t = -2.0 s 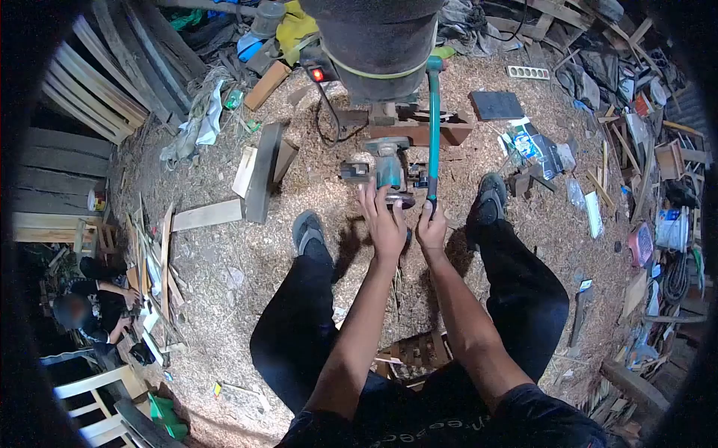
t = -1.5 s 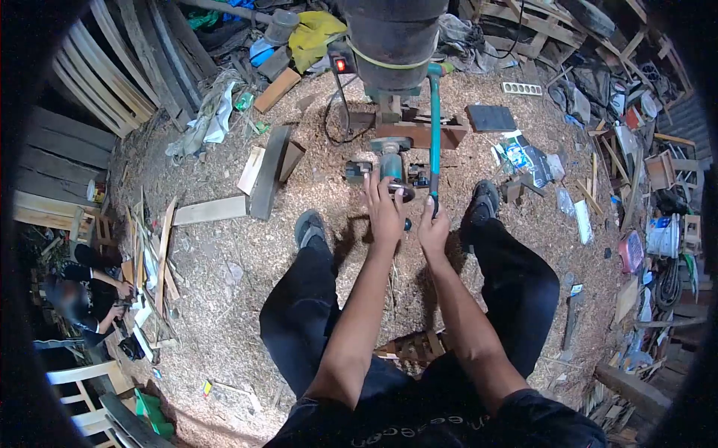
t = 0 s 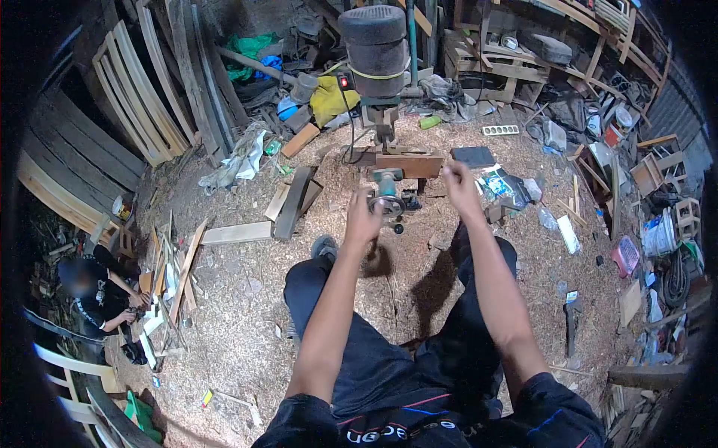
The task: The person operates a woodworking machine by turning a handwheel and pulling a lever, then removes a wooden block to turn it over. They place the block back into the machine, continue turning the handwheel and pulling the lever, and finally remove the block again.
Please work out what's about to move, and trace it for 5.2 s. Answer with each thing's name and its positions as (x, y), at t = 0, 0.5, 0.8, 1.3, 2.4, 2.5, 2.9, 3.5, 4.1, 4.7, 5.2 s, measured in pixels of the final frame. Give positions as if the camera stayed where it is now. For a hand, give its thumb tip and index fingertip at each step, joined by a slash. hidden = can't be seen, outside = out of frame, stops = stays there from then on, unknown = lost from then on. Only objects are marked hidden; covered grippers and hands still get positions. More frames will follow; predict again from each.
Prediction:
teal lever with black grip: (412, 39) (412, 39) (412, 39) (412, 39) (412, 39) (412, 39) (412, 39) (412, 39) (411, 17) (425, 64) (419, 134)
left hand: (381, 203)/(370, 186) (402, 227)/(381, 195) (394, 225)/(379, 192) (383, 223)/(377, 192) (379, 227)/(375, 192) (379, 226)/(374, 191) (380, 211)/(372, 194) (375, 14)/(364, 5) (372, 10)/(373, 1) (373, 32)/(365, 19) (374, 181)/(365, 170)
right hand: (442, 170)/(448, 166) (413, 197)/(421, 192) (406, 196)/(413, 196) (402, 200)/(409, 197) (407, 200)/(414, 196) (405, 198)/(413, 194) (410, 197)/(415, 192) (421, 35)/(421, 37) outside (436, 70)/(418, 77) (411, 173)/(425, 182)

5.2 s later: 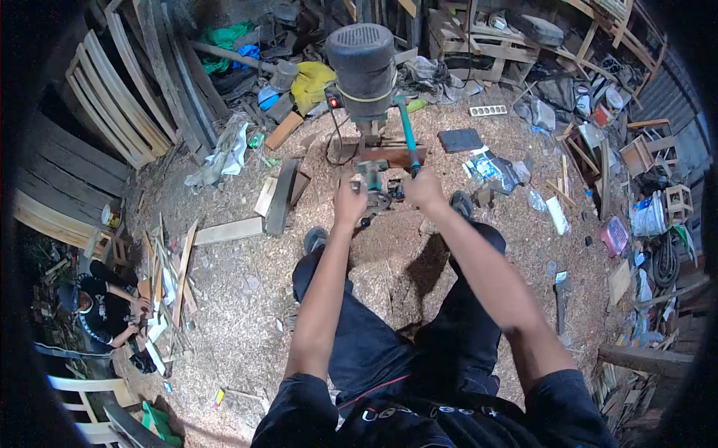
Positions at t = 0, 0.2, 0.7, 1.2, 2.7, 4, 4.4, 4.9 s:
teal lever with black grip: (408, 137) (407, 147) (405, 158) (405, 158) (409, 160) (414, 65) (397, 65) (397, 65)
left hand: (364, 182)/(354, 170) (363, 191)/(355, 184) (374, 196)/(361, 181) (373, 195)/(361, 183) (372, 194)/(362, 188) (345, 140)/(339, 128) (347, 146)/(341, 132) (351, 201)/(346, 188)
right hand: (402, 175)/(416, 182) (403, 189)/(416, 197) (400, 198)/(409, 199) (398, 196)/(405, 197) (403, 197)/(402, 204) (438, 53)/(433, 42) (455, 99)/(454, 94) (428, 175)/(429, 168)

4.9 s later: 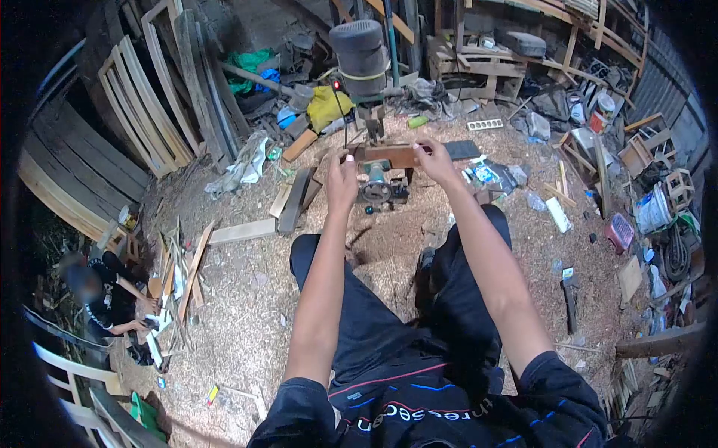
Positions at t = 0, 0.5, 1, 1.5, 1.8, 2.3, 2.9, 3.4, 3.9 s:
teal lever with black grip: (393, 43) (393, 43) (393, 43) (393, 43) (393, 43) (393, 43) (390, 34) (392, 42) (398, 125)
left hand: (349, 158)/(347, 152) (364, 191)/(353, 180) (371, 213)/(355, 189) (374, 210)/(355, 187) (367, 208)/(355, 188) (355, 124)/(345, 110) (349, 23)/(352, 17) (351, 31)/(353, 28) (361, 135)/(352, 125)
right hand: (415, 146)/(416, 144) (385, 194)/(389, 176) (383, 200)/(381, 174) (381, 196)/(381, 176) (379, 194)/(379, 173) (383, 110)/(393, 99) (372, 2)/(398, 1) outside/(384, 12) (408, 161)/(405, 141)

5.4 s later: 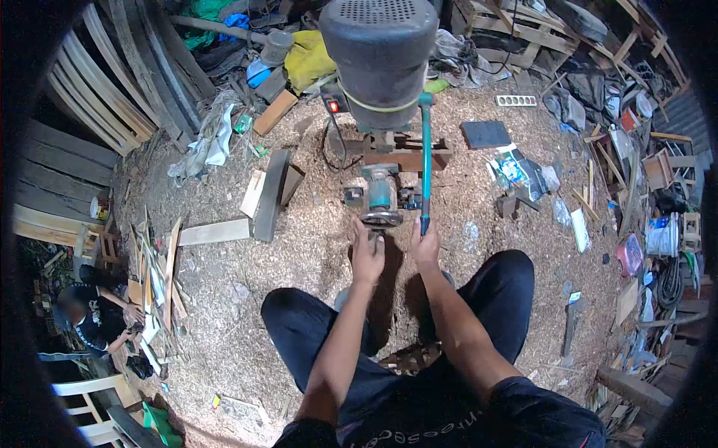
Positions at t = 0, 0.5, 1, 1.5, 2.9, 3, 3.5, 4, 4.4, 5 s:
teal lever with black grip: (426, 166) (427, 164) (432, 171) (507, 113) outside outside (437, 7) stops
crank handle with black ball knob: (372, 237) (373, 235) (371, 243) (369, 251) (364, 304) (364, 304) (367, 243) (373, 245) (394, 250) (392, 250)
left hand: (381, 238)/(353, 217) (383, 240)/(357, 219) (378, 239)/(350, 216) (377, 250)/(353, 229) outside outside (366, 230)/(356, 222) (383, 247)/(376, 239) (389, 239)/(390, 236) outside
right hand: (416, 220)/(422, 222) (415, 213)/(420, 214) (430, 235)/(444, 220) (548, 138)/(508, 119) outside outside (410, 218)/(419, 193) (402, 250)/(412, 214) (418, 246)/(416, 215) outside

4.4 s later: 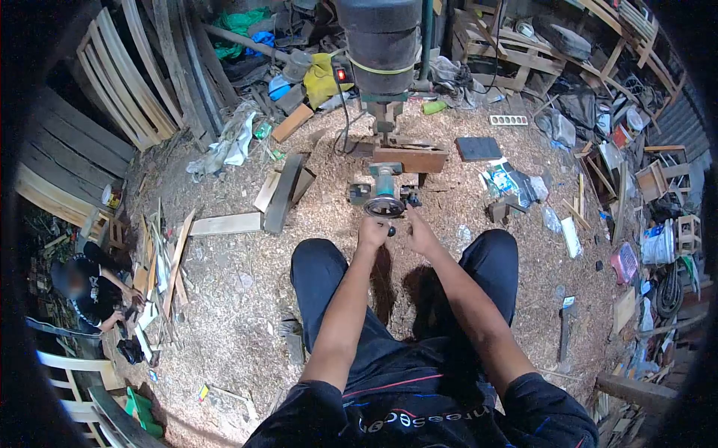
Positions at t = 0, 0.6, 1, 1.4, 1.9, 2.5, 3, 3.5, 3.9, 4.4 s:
teal lever with black grip: (426, 36) (426, 36) (429, 8) (442, 46) (428, 154) (425, 163) (421, 165) (421, 165) (422, 158) (441, 150)
left hand: (386, 223)/(387, 221) outside outside (368, 3)/outside (374, 180)/(367, 165) (380, 213)/(373, 196) (389, 210)/(371, 188) (393, 211)/(372, 191) (383, 207)/(374, 192) (363, 188)/(362, 176)
right hand: (411, 230)/(410, 201) (434, 8)/outside outside outside/(442, 5) (424, 223)/(437, 192) (418, 208)/(425, 209) (417, 206)/(418, 210) (414, 205)/(415, 211) (422, 206)/(426, 202) (442, 161)/(436, 175)

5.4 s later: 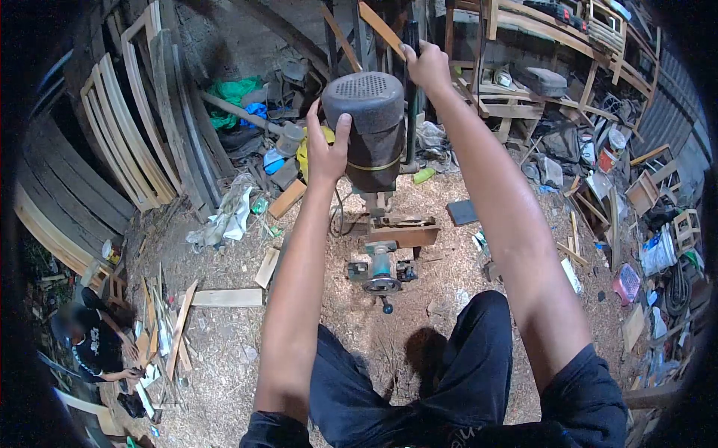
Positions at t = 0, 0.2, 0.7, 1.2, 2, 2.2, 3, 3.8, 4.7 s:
teal lever with black grip: (412, 95) (407, 91) (398, 129) stops
left hand: (346, 115)/(322, 98) (347, 111)/(324, 94) (342, 186)/(326, 176) (375, 288)/(366, 271) (326, 177)/(316, 183) (344, 224)/(340, 227) (359, 274)/(371, 278) (371, 269)/(372, 267) (369, 270)/(372, 267)
right hand: (401, 46)/(417, 45) (397, 53)/(409, 55) (419, 107)/(428, 103) (401, 287)/(407, 279) (406, 200)/(415, 196) (412, 239)/(416, 235) (386, 270)/(390, 278) (412, 275)/(420, 281) (408, 276)/(412, 278)

